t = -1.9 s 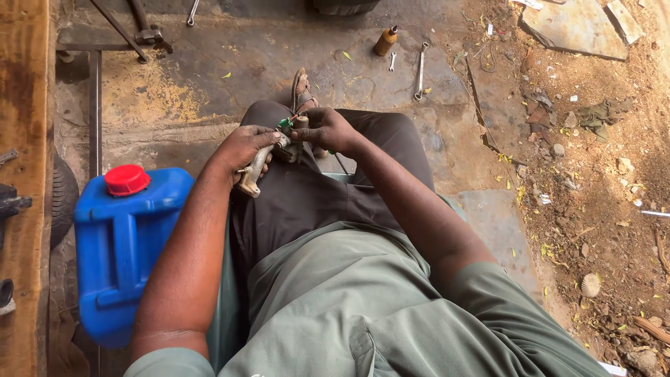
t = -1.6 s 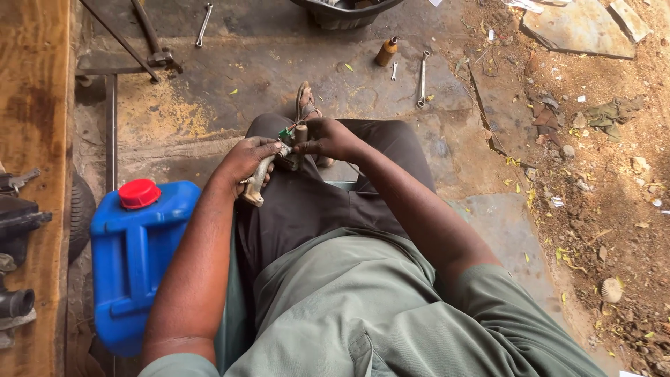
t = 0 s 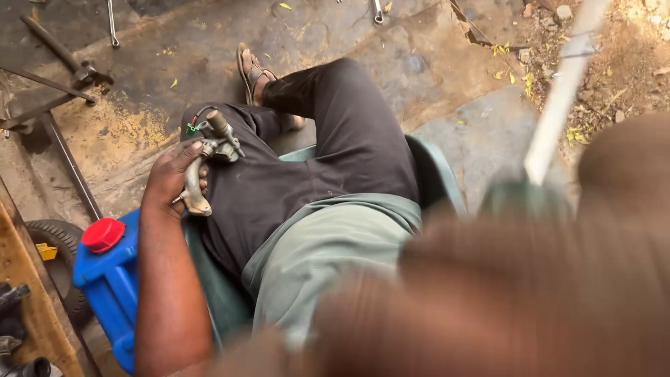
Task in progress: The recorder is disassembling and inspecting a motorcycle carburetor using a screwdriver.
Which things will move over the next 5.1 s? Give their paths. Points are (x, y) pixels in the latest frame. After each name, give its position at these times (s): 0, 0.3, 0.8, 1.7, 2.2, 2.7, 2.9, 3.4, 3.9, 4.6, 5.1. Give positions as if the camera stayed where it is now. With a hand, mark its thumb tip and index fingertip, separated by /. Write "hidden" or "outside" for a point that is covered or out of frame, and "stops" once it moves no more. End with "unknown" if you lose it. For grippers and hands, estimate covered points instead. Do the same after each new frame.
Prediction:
metal carburetor with intake pipe and green connector: (210, 154) (229, 154) (266, 134) (265, 128) (278, 160) (262, 150) (272, 148) (260, 150) (262, 152) (264, 151) (277, 147)
green-handled screwdriver: (536, 173) hidden hidden hidden hidden hidden hidden (336, 138) (339, 142) (332, 146) (309, 142)
left hand: (200, 146)/(205, 144) (222, 150)/(218, 138) (270, 147)/(251, 121) (266, 149)/(248, 132) (276, 181)/(280, 147) (270, 161)/(243, 133) (277, 160)/(250, 133) (281, 159)/(251, 132) (283, 160)/(253, 136) (282, 161)/(256, 138) (283, 160)/(263, 135)
right hand: (249, 224)/(193, 202) (314, 132)/(308, 114) (275, 176)/(274, 147) (285, 174)/(287, 157) (322, 171)/(314, 156) (300, 129)/(296, 119) (295, 134)/(290, 128) (274, 148)/(271, 142) (277, 151)/(264, 143) (275, 163)/(257, 147) (304, 122)/(298, 125)

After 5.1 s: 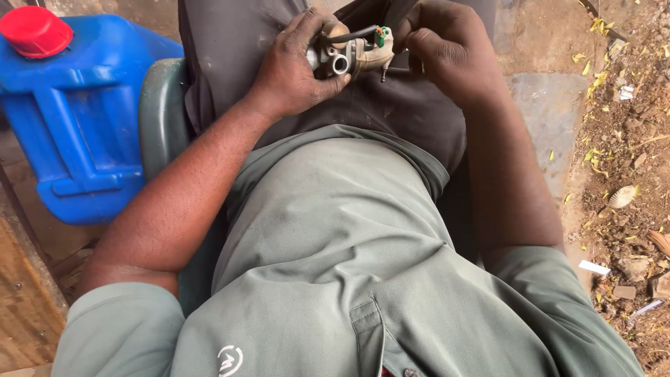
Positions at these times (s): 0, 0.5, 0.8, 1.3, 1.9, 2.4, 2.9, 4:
metal carburetor with intake pipe and green connector: (348, 54) (341, 50) (328, 52) (326, 48) (327, 50) (327, 51) (336, 34) (308, 10)
green-handled screwdriver: (403, 71) (443, 55) (472, 43) (458, 24) (457, 23) (457, 27) hidden (393, 105)
left hand: (346, 75)/(338, 28) (338, 73)/(331, 31) (342, 70)/(333, 23) (338, 66)/(328, 9) (340, 67)/(327, 14) (340, 68)/(329, 12) (344, 53)/(316, 12) (333, 29)/outside
right hand: (411, 39)/(400, 40) (408, 18)/(401, 10) (347, 49)/(337, 22) (341, 37)/(338, 17) (340, 40)/(329, 22) (337, 38)/(330, 28) (367, 27)/(366, 29) (309, 19)/(313, 12)

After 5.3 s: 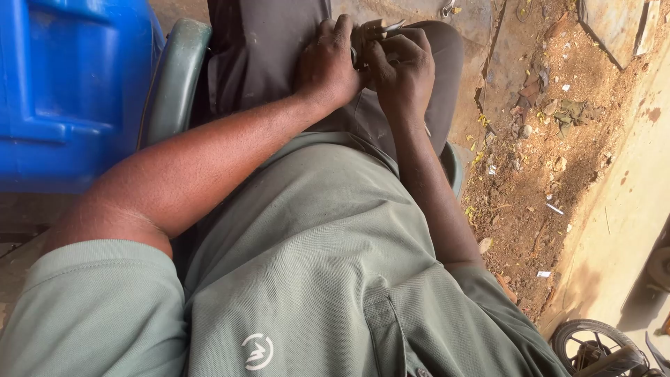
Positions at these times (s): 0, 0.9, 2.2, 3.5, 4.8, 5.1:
metal carburetor with intake pipe and green connector: (367, 40) (362, 52) (372, 65) stops
green-handled screwdriver: hidden (429, 122) (452, 47) (448, 48) (455, 53) (449, 53)
left hand: (372, 66)/(349, 25) (356, 64)/(361, 39) (365, 83)/(360, 35) (363, 80)/(362, 38) stops
right hand: (373, 44)/(377, 45) (359, 53)/(373, 56) (480, 43)/(512, 31) (448, 49)/(503, 9) (444, 57)/(504, 8) (442, 53)/(502, 5)

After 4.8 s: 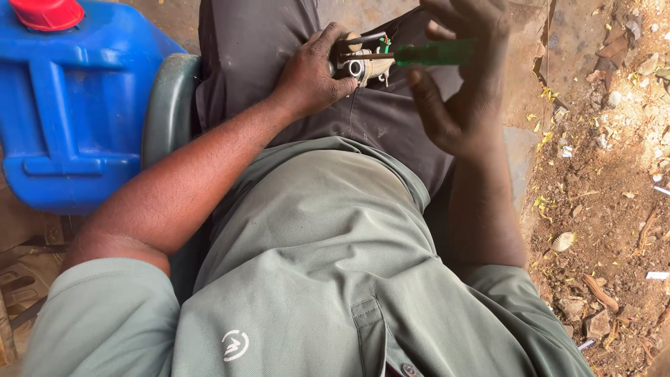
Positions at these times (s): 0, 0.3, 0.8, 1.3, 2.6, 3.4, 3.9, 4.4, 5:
metal carburetor with intake pipe and green connector: (362, 64) (362, 64) (363, 65) (363, 64) (361, 66) (359, 66) (358, 65) (364, 81) (360, 78)
green-handled screwdriver: (410, 54) (410, 53) (410, 56) (407, 55) (402, 56) (400, 52) (390, 53) (400, 34) (366, 38)
left hand: (353, 83)/(349, 39) (353, 81)/(350, 37) (355, 83)/(350, 39) (353, 84)/(348, 38) (351, 85)/(347, 39) (349, 83)/(343, 36) (348, 80)/(342, 36) (352, 93)/(361, 44) (368, 88)/(357, 47)
right hand: (404, 58)/outside (406, 53)/outside (408, 51)/outside (409, 60)/(448, 10) (410, 47)/(443, 6) (403, 43)/(436, 12) (398, 41)/(425, 7) outside outside/(370, 27)

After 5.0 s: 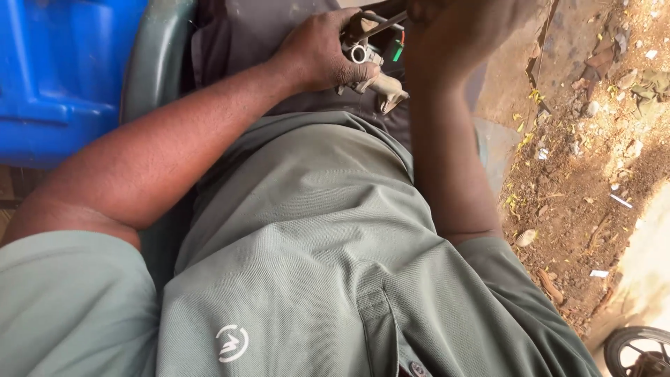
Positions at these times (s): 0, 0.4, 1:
green-handled screwdriver: (396, 20) (388, 31) (373, 36)
right hand: outside/(400, 9) outside/(423, 13) outside/(453, 18)

